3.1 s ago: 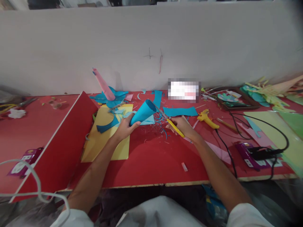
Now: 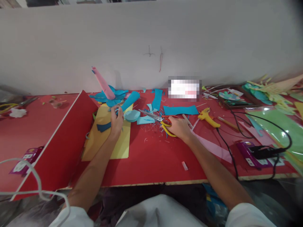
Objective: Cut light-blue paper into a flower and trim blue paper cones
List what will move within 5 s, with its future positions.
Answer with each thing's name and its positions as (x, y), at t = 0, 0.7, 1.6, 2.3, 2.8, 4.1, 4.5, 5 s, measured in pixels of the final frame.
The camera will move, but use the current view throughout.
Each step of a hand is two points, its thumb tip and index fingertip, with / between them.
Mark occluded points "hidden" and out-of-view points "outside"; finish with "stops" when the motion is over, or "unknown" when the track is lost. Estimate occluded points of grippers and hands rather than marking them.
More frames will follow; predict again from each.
blue paper cone: (129, 102) (138, 103) (145, 121) (146, 120) (142, 100) (132, 67) (134, 65) (127, 64)
yellow and red handled scissors: (159, 120) (160, 120) (170, 115) (166, 117) hidden (158, 129) stops
left hand: (121, 106)/(121, 107) (125, 108)/(125, 108) (122, 105)/(122, 113) (131, 110)/(132, 114) (147, 101)/(146, 103) (145, 77)/(133, 64) (144, 74)/(135, 65) (140, 73)/(126, 57)
right hand: (163, 124)/(170, 123) (164, 123)/(169, 122) (163, 118)/(165, 124) (161, 123)/(162, 124) unknown

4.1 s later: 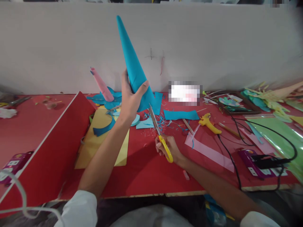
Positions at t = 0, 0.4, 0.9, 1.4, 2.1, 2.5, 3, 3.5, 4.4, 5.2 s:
left hand: (148, 81)/(136, 67) (147, 78)/(138, 67) (143, 76)/(128, 59) unknown

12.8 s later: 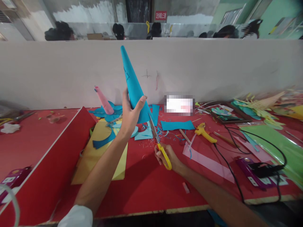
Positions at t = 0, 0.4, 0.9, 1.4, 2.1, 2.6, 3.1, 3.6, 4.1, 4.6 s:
blue paper cone: (134, 88) (129, 87) (131, 88) (133, 87) (130, 87) (132, 87) (127, 88) (128, 89) (127, 86) (125, 89)
left hand: (144, 98)/(135, 85) (142, 96)/(130, 86) (145, 98)/(133, 88) (143, 97)/(138, 88) (144, 97)/(134, 89) (144, 97)/(137, 89) (140, 96)/(127, 84) (144, 97)/(130, 87) (142, 96)/(133, 87) (137, 95)/(129, 89)

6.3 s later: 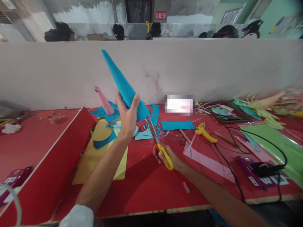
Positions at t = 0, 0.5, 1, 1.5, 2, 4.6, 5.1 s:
blue paper cone: (125, 89) (131, 89) (133, 88) (128, 88) (132, 89) hidden (150, 127)
yellow and red handled scissors: (158, 143) (159, 143) (159, 142) (158, 145) (159, 143) (136, 157) (135, 165)
left hand: (137, 95)/(129, 87) (143, 98)/(133, 87) (144, 98)/(137, 87) (140, 96)/(128, 84) (144, 99)/(133, 86) unknown
right hand: (159, 152)/(156, 156) (160, 154)/(156, 155) (158, 151)/(156, 154) (160, 155)/(154, 156) (155, 154)/(157, 155) (140, 162)/(143, 154) (164, 125)/(161, 128)

